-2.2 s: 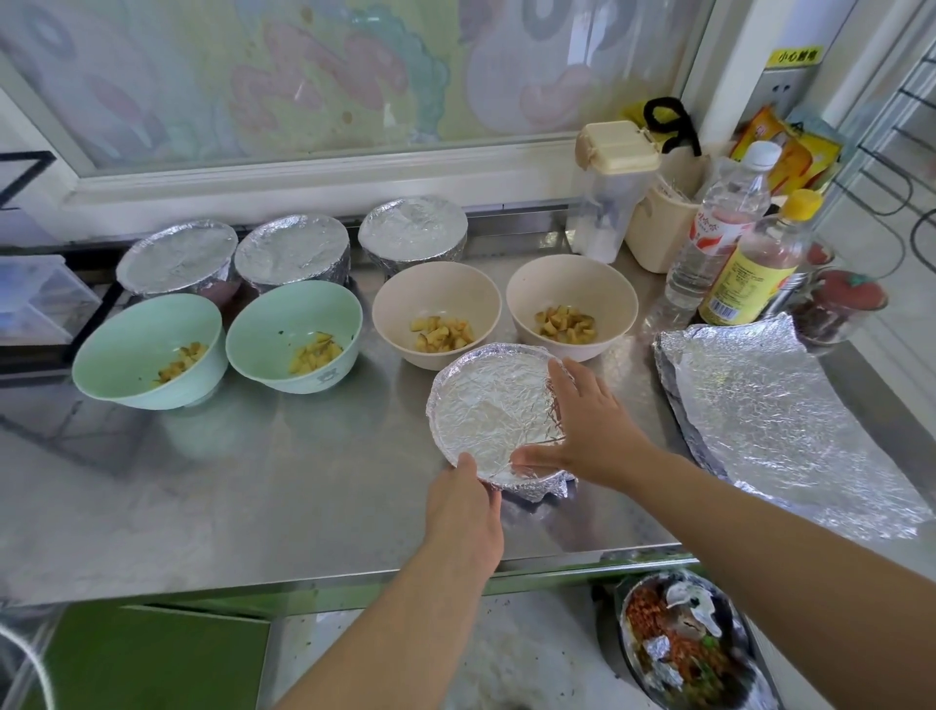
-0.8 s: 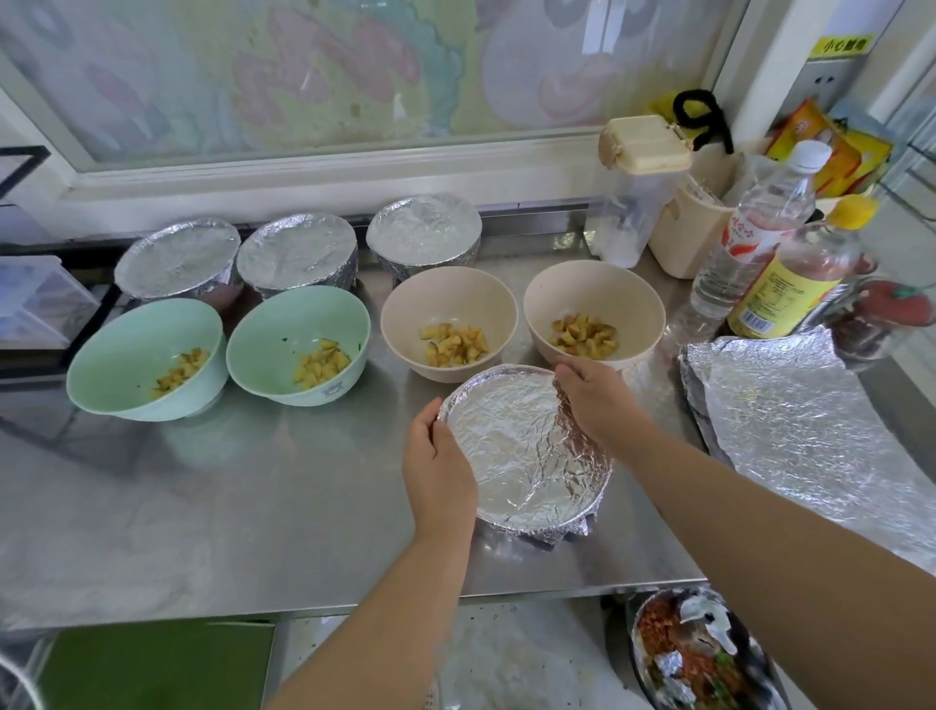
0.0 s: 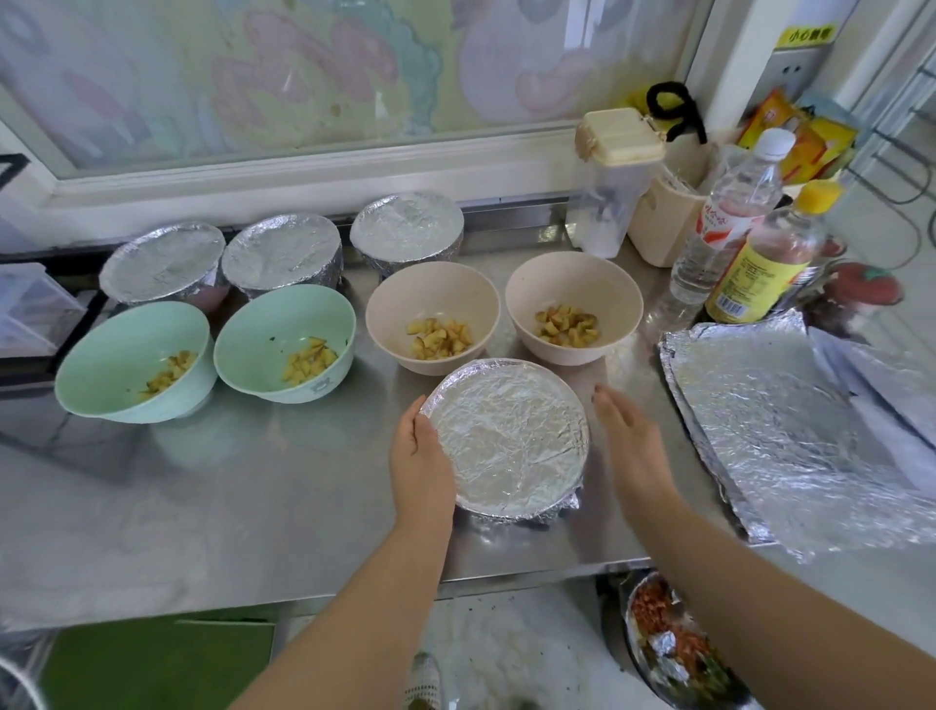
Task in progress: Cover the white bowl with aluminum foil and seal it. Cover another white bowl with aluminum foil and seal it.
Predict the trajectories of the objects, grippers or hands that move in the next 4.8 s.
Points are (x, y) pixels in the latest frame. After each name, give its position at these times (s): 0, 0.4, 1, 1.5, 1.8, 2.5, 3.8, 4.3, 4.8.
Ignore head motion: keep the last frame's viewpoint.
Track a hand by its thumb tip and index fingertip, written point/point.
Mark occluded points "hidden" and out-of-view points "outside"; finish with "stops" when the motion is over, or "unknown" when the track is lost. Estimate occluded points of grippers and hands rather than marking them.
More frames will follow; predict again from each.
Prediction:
foil-covered white bowl: (506, 439) (514, 436) (522, 435) (524, 432) (524, 431) (522, 427) (508, 164) (525, 216) (526, 229)
left hand: (418, 420)/(435, 398) (425, 424)/(439, 402) (440, 436)/(441, 410) (445, 433)/(449, 405) (499, 464)/(499, 475) (478, 449)/(468, 444) (468, 141)/(448, 150) (500, 214)/(477, 223) (498, 236)/(465, 223)
right hand: (600, 397)/(579, 399) (577, 424)/(557, 421) (590, 430)/(567, 441) (593, 428)/(567, 438) (606, 431)/(584, 433) (588, 397)/(584, 401) (565, 150)/(576, 130) (573, 206)/(564, 216) (566, 219)/(575, 237)

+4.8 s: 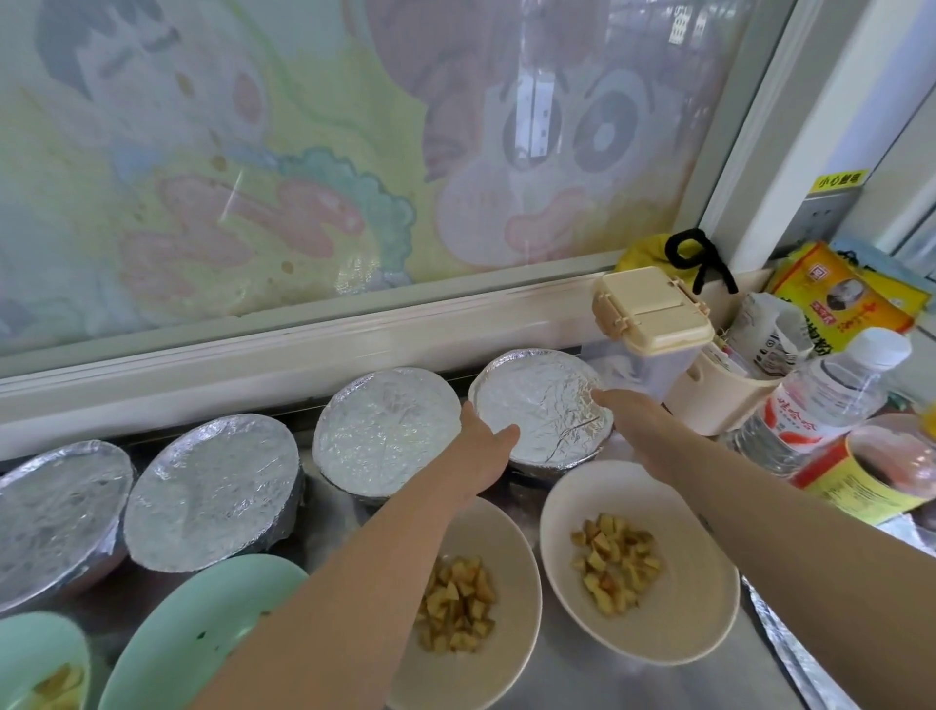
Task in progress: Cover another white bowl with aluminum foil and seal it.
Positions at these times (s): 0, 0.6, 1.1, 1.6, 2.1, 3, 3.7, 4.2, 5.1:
white bowl with food pieces: (638, 561) (638, 561) (638, 561) (638, 561) (638, 561) (638, 561) (638, 561) (647, 579) outside
aluminum foil sheet: (812, 659) (812, 659) (812, 659) (812, 659) (812, 659) (883, 660) outside (898, 654) (774, 662)
left hand: (510, 428)/(462, 401) (533, 487)/(528, 446) outside outside outside outside outside (613, 610)/(599, 599) outside
right hand: (589, 395)/(597, 404) (638, 451)/(629, 442) (853, 709)/(841, 655) outside outside outside outside outside outside

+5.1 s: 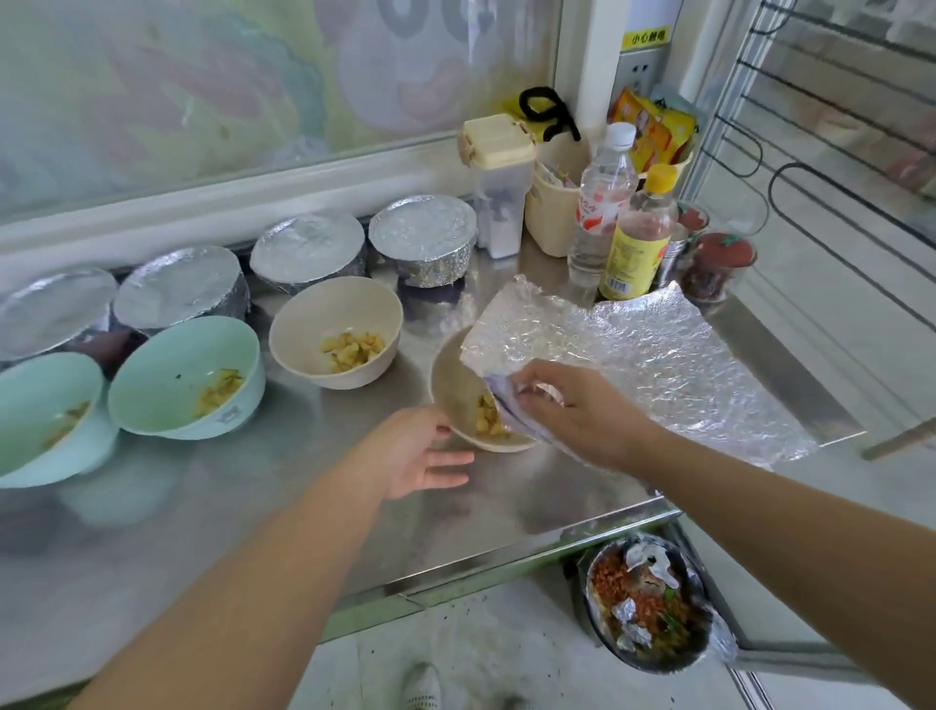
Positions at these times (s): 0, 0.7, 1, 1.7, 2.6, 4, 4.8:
white bowl with food pieces: (490, 392) (490, 392) (490, 392) (490, 392) (490, 392) (490, 392) (532, 384)
aluminum foil sheet: (548, 348) (532, 371) (526, 380) (516, 400) (521, 402) (521, 387) (525, 403)
left hand: (459, 421)/(466, 423) (463, 381)/(450, 378) (466, 382)/(450, 395) (471, 334)/(477, 296) (530, 475)/(494, 355) (517, 372)/(512, 329) (492, 348)/(495, 326)
right hand: (518, 398)/(511, 405) (543, 353)/(540, 329) (531, 388)/(537, 338) (511, 357)/(511, 321) (522, 461)/(530, 342) (516, 369)/(515, 325) (516, 374)/(524, 328)

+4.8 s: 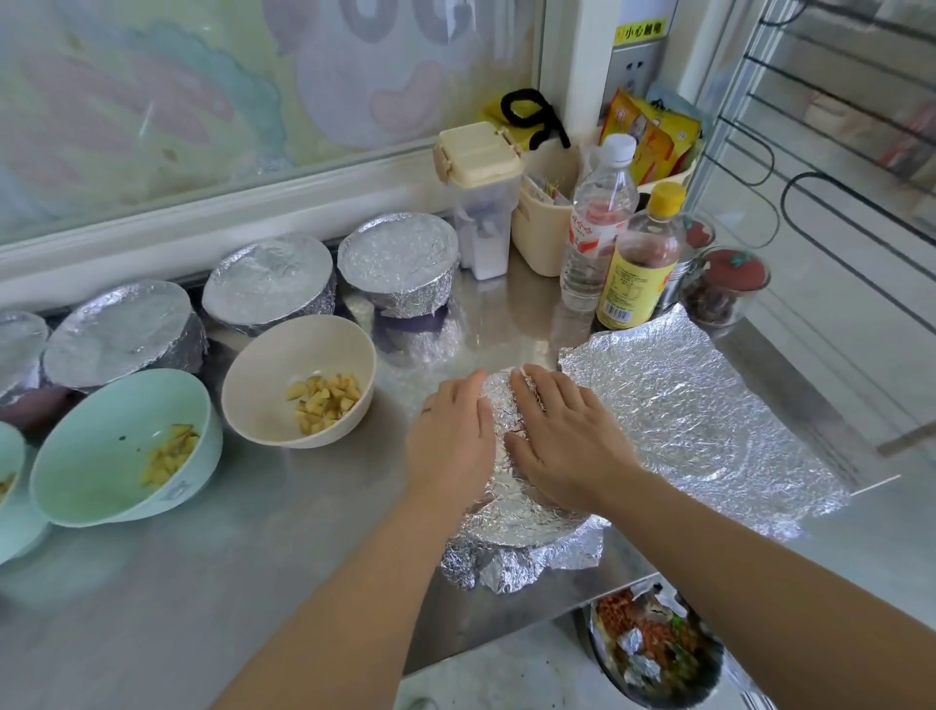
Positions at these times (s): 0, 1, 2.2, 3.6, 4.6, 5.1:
white bowl with food pieces: (526, 463) (536, 468) (523, 489) (519, 489) (505, 485) (489, 479)
aluminum foil sheet: (519, 471) (537, 473) (524, 490) (520, 488) (506, 485) (489, 476)
left hand: (480, 397)/(482, 369) (460, 399)/(481, 396) (467, 417)/(490, 436) (484, 391)/(503, 399) (422, 496)/(418, 458) (349, 466)/(344, 429)
right hand: (507, 431)/(516, 370) (500, 374)/(513, 400) (490, 392)/(486, 402) (551, 401)/(529, 400) (587, 436)/(567, 415) (589, 433)/(591, 411)

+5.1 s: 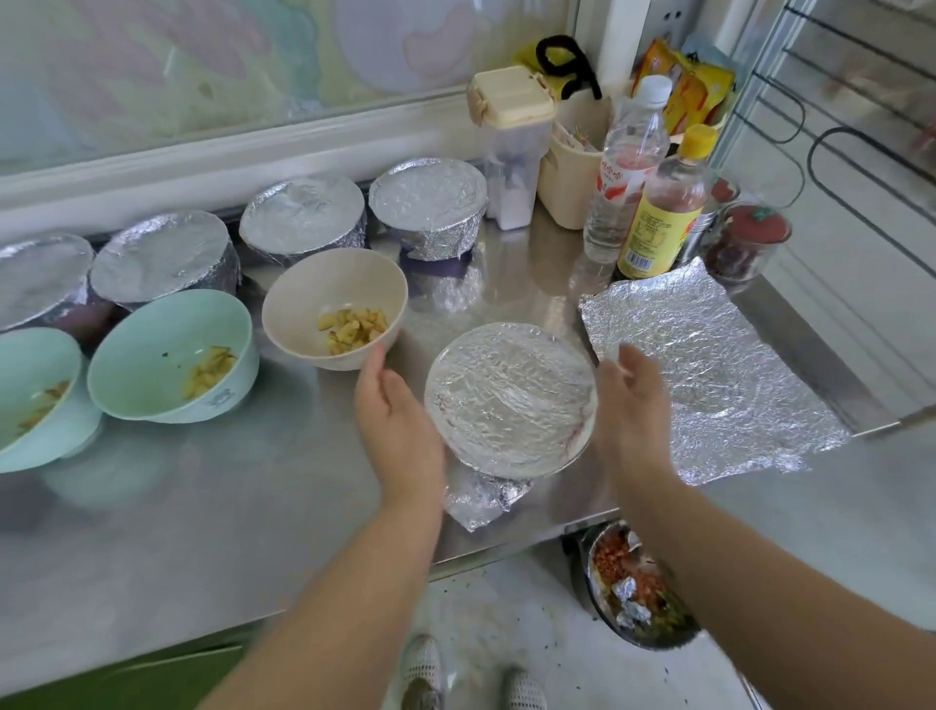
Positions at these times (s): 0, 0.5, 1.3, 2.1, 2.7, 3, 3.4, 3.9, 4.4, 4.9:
left hand: (384, 376)/(379, 346) (434, 431)/(410, 406) (411, 380)/(416, 357) (433, 351)/(456, 340) (459, 323)/(484, 327) (488, 323)/(505, 335) (461, 310)/(477, 317) (417, 410)/(413, 383) (409, 405)/(406, 387) (464, 479)/(464, 470)
right hand: (609, 359)/(610, 344) (540, 333)/(520, 327) (556, 338)/(535, 329) (557, 338)/(536, 331) (547, 337)/(528, 332) (523, 329)/(511, 352) (534, 334)/(528, 354) (555, 353)/(536, 338) (526, 357)/(550, 321) (495, 499)/(493, 462)

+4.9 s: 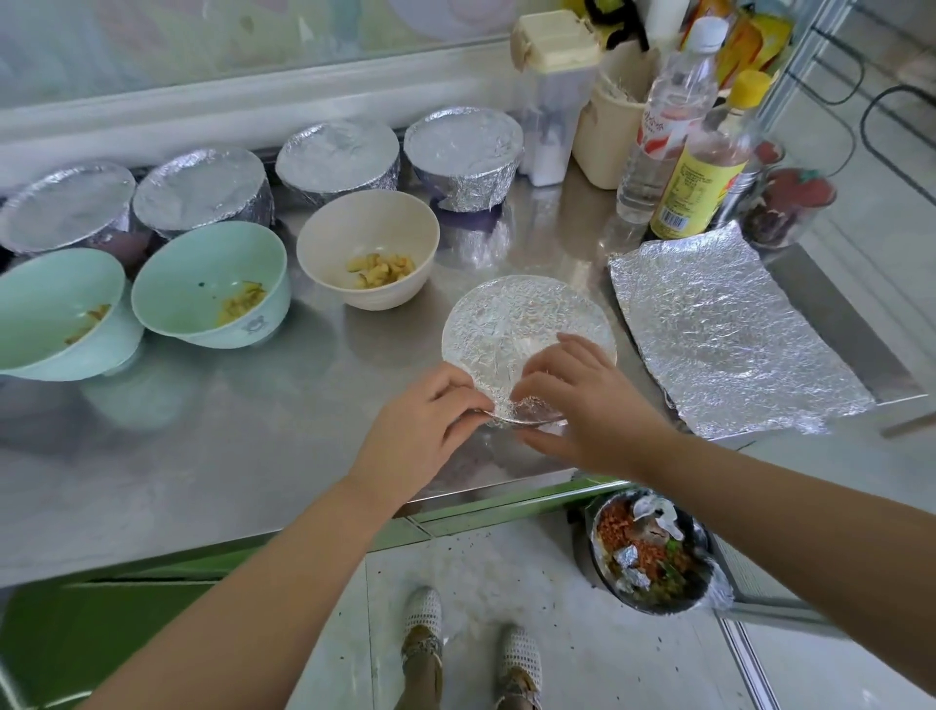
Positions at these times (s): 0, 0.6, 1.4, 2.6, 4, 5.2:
right hand: (515, 433)/(515, 400) (506, 409)/(514, 418) (491, 417)/(503, 405) (516, 402)/(523, 416) (520, 394)/(525, 409) (511, 395)/(517, 406)

